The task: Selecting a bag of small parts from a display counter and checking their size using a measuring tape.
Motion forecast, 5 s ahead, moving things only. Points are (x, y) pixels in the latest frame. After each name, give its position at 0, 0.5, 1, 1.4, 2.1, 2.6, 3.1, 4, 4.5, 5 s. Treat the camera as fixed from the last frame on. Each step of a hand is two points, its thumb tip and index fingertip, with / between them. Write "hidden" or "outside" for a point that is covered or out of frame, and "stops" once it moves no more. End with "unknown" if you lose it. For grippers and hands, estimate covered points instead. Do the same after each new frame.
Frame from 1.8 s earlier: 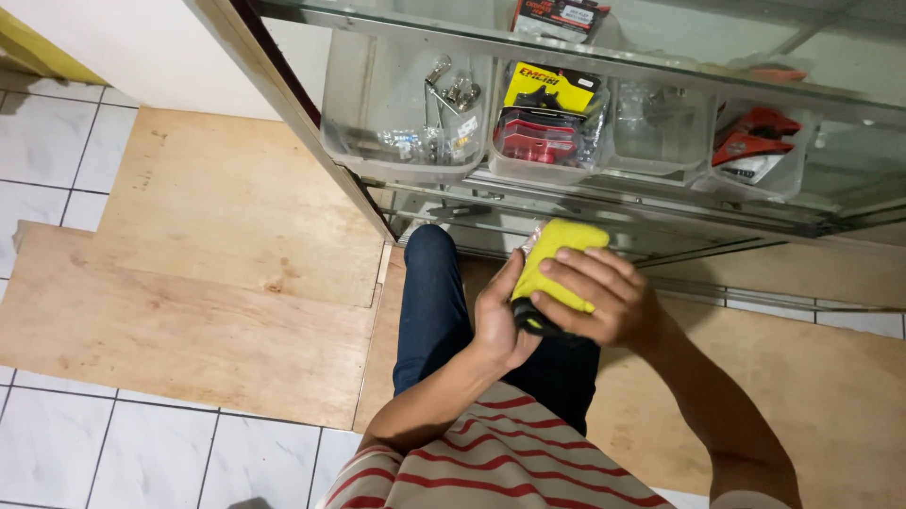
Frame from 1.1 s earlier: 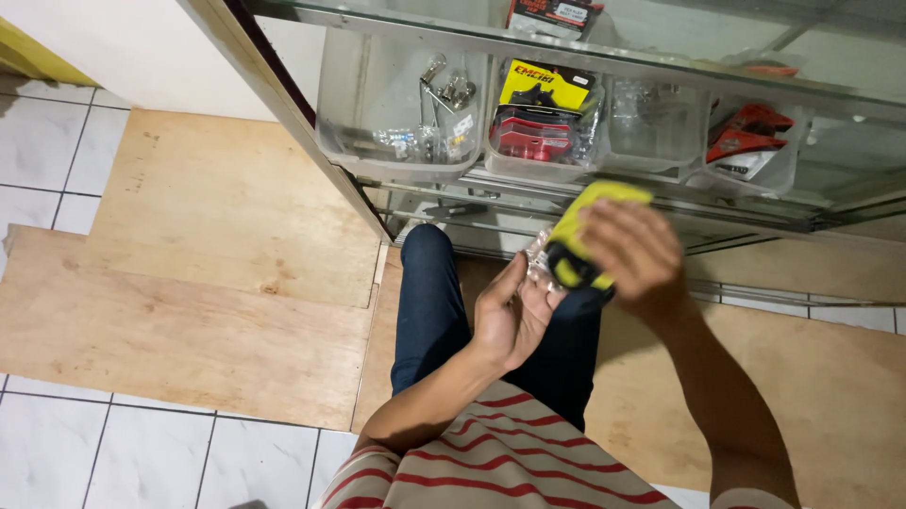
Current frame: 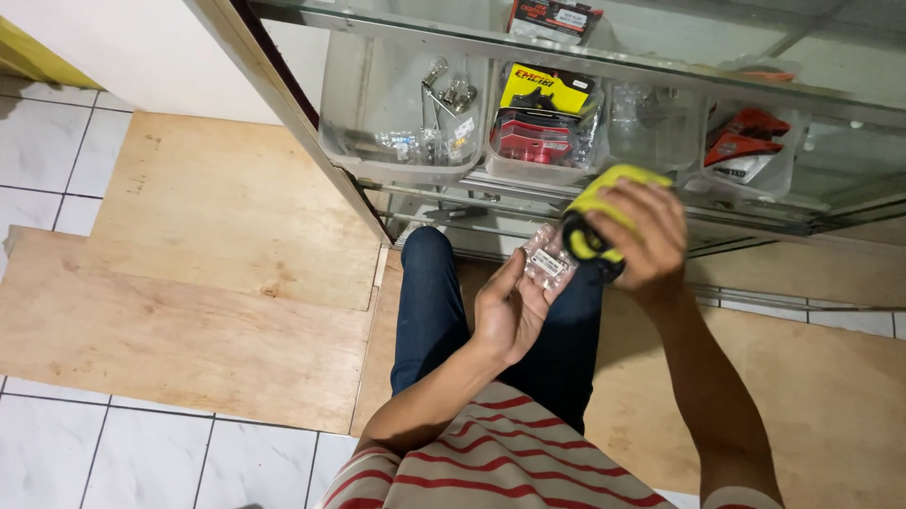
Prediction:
yellow and black cloth: (609, 221) (604, 222) (609, 219) (601, 227) (592, 288) (582, 282) (570, 261) (569, 277) (572, 286) (579, 273)
small clear labeled parts bag: (546, 260) (546, 263) (544, 264) (542, 271) (547, 273) (543, 270) hidden hidden (536, 250) (538, 244)
left hand: (514, 250)/(547, 230) (513, 254)/(547, 233) (511, 254)/(544, 229) (515, 260)/(547, 246) (526, 260)/(560, 245) (525, 254)/(555, 241) (520, 252)/(546, 248) (519, 257)/(541, 256) (512, 248)/(551, 231) (515, 249)/(550, 234)
right hand: (593, 241)/(580, 221) (583, 248)/(576, 230) (594, 244)/(581, 223) (578, 259)/(562, 251) (618, 294)/(609, 251) (602, 286)/(599, 249) (575, 277)/(568, 262) (567, 303)/(557, 284) (557, 311)/(543, 292) (565, 293)/(556, 275)

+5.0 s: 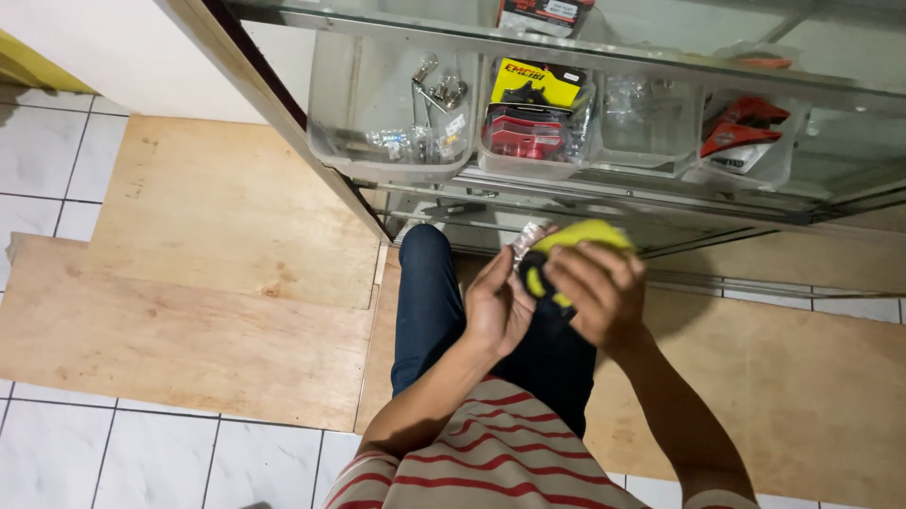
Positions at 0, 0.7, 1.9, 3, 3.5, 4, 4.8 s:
yellow and black cloth: (569, 269) (629, 307) (642, 318) (624, 310) (610, 300) (565, 283) (594, 243)
small clear labeled parts bag: (528, 240) (650, 143) hidden hidden hidden hidden hidden
small clear bag of gold parts: (452, 136) (452, 136) (452, 136) hidden (486, 262) (526, 251) (541, 257)
left hand: (505, 246)/(540, 230) (653, 149)/(659, 105) (679, 42)/(678, 16) (458, 126)/(469, 104) (481, 267)/(477, 264) (507, 247)/(522, 227) (523, 253)/(551, 228)
right hand: (556, 289)/(546, 271) (629, 314)/(642, 293) (637, 329)/(655, 307) (626, 320)/(638, 297) (612, 312)/(622, 287) (562, 289)/(574, 283) (573, 270)/(574, 262)

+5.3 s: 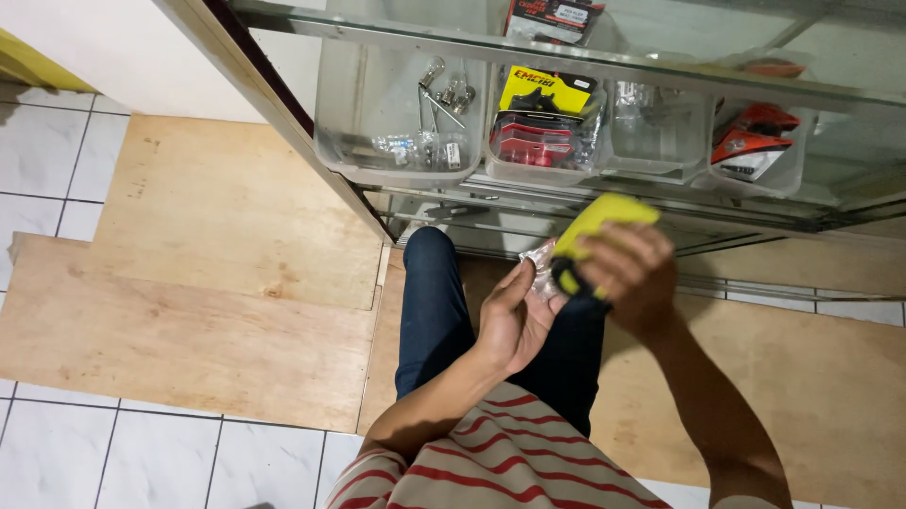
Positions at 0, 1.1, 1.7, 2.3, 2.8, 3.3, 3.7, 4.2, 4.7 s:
yellow and black cloth: (595, 246) (601, 232) (609, 236) (592, 261) (580, 317) (568, 319) (564, 301) (595, 266) (600, 253)
small clear bag of gold parts: (544, 270) (544, 275) (538, 268) (531, 264) (550, 277) (546, 294) (531, 258) (529, 261) (532, 282)
left hand: (525, 262)/(554, 241) (517, 264)/(551, 242) (510, 260)/(540, 238) (508, 258)/(537, 236) (520, 269)/(559, 264) (539, 283)/(563, 274) (504, 253)/(523, 224) (503, 255)/(528, 232) (510, 270)/(538, 254)
right hand: (580, 271)/(584, 266) (586, 256)/(587, 246) (582, 263)/(590, 252) (570, 288)/(579, 268) (591, 331)/(590, 254) (558, 345)/(557, 305) (563, 322)/(562, 314) (578, 288)/(595, 266) (586, 261)/(593, 239)

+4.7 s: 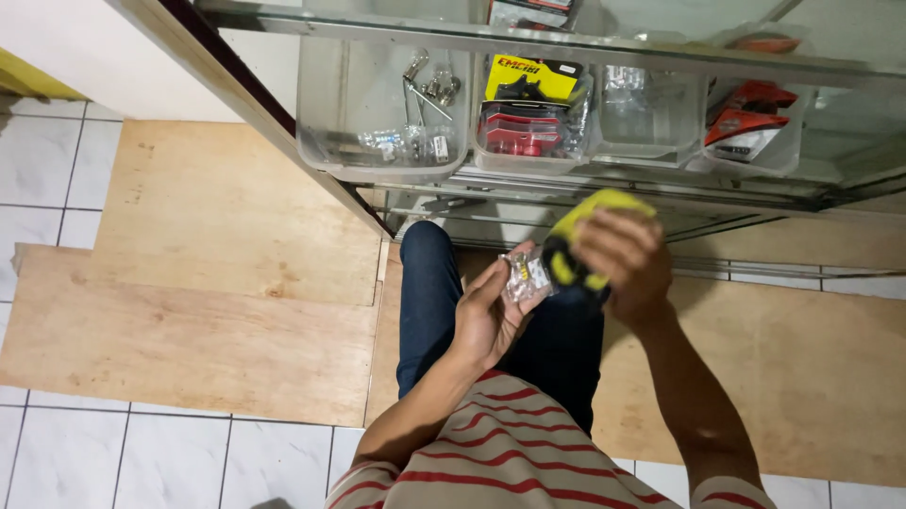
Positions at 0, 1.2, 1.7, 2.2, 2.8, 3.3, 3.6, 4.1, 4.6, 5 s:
yellow and black cloth: (589, 243) (540, 291) (603, 282) (618, 295) (627, 297) (601, 293) (600, 295) (607, 299) (575, 286) (616, 233)
small clear bag of gold parts: (525, 274) (516, 253) (579, 269) hidden hidden hidden hidden hidden hidden hidden
small clear bag of blue parts: (382, 143) (382, 143) (382, 143) (382, 143) (382, 143) (382, 143) (388, 129) (403, 95) (532, 257) (541, 256)
left hand: (500, 264)/(529, 245) (505, 259)/(534, 239) (589, 266)/(601, 246) (679, 59)/(693, 29) (689, 89)/(698, 71) (472, 200)/(468, 186) (390, 130)/(394, 94) (398, 99)/(391, 80) (504, 244)/(526, 228) (511, 251)/(539, 232)
right hand: (576, 251)/(582, 229) (536, 313)/(522, 304) (603, 284)/(605, 269) (623, 294)/(627, 274) (623, 294)/(629, 276) (608, 297)/(608, 275) (611, 304)/(606, 276) (618, 310)/(614, 279) (566, 307)/(587, 289) (603, 242)/(601, 222)

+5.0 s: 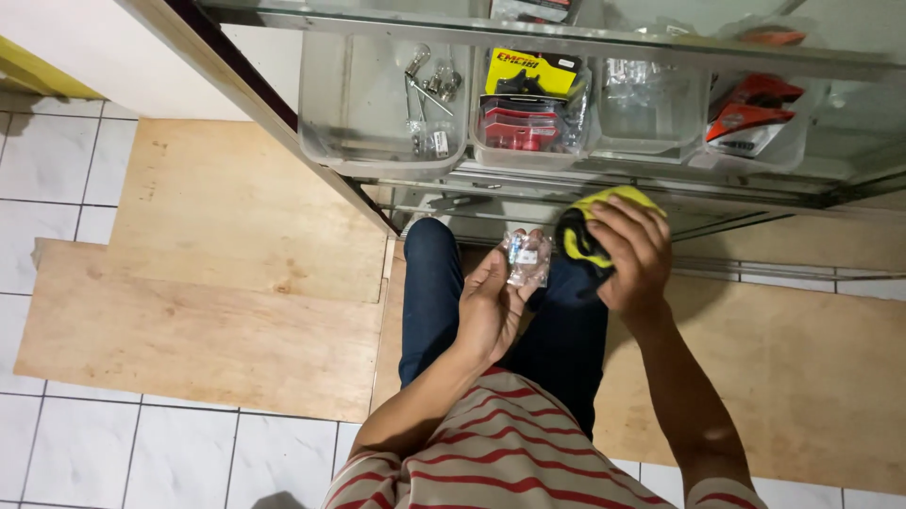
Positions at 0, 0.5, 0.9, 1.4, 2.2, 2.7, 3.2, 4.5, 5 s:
yellow and black cloth: (602, 235) (593, 237) (545, 262) (545, 265) (584, 215) (583, 236) (563, 250) (611, 210) (552, 311)
small clear bag of blue parts: (527, 257) (532, 256) (515, 237) (518, 235) (531, 259) (530, 273) (516, 251) (537, 271) (506, 255)
right hand: (588, 244)/(587, 224) (574, 252)/(577, 224) (538, 288)/(516, 271) (543, 295)/(520, 283) (566, 243)/(554, 229) (566, 272)/(549, 265) (545, 286)/(530, 279) (587, 225)/(582, 204) (553, 335)/(543, 291)

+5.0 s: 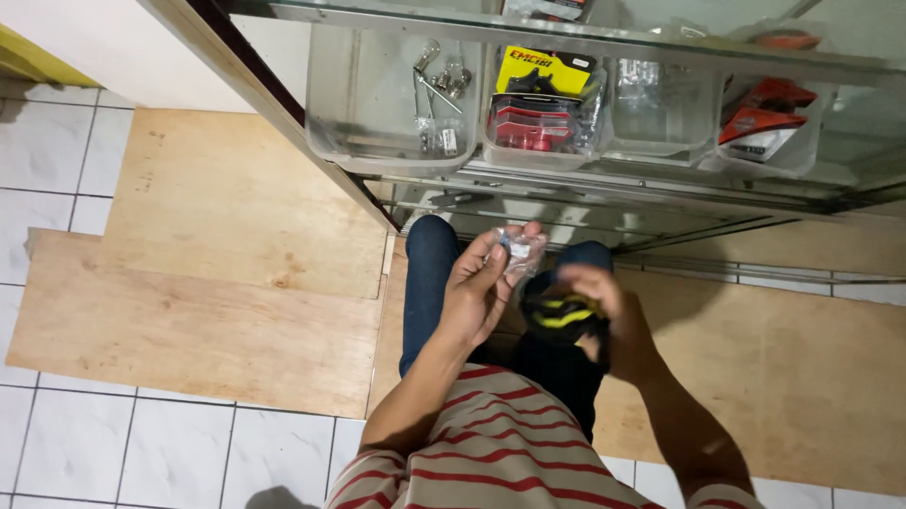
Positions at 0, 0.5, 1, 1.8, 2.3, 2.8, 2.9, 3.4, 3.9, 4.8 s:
yellow and black cloth: (562, 310) (562, 315) (561, 304) (565, 260) (544, 281) (540, 281) (546, 274) (583, 282) (592, 288) (594, 285)
small clear bag of blue parts: (518, 252) (550, 289) (526, 292) (507, 253) (505, 258) hidden hidden hidden hidden hidden
left hand: (500, 248)/(520, 229) (523, 303)/(540, 305) (513, 275)/(540, 270) (485, 250)/(509, 225) (494, 261)/(520, 235) (501, 263)/(533, 241) (491, 263)/(528, 239) (586, 270)/(588, 259) (655, 62)/(658, 34) (664, 97)/(709, 38)
right hand: (563, 334)/(554, 289) (571, 317)/(564, 279) (549, 323)/(545, 296) (541, 278)/(565, 253) (538, 289)/(555, 278) (533, 296)/(533, 285) (529, 296)/(529, 283) (589, 284)/(592, 261) (590, 293)/(601, 270) (592, 288)/(599, 267)

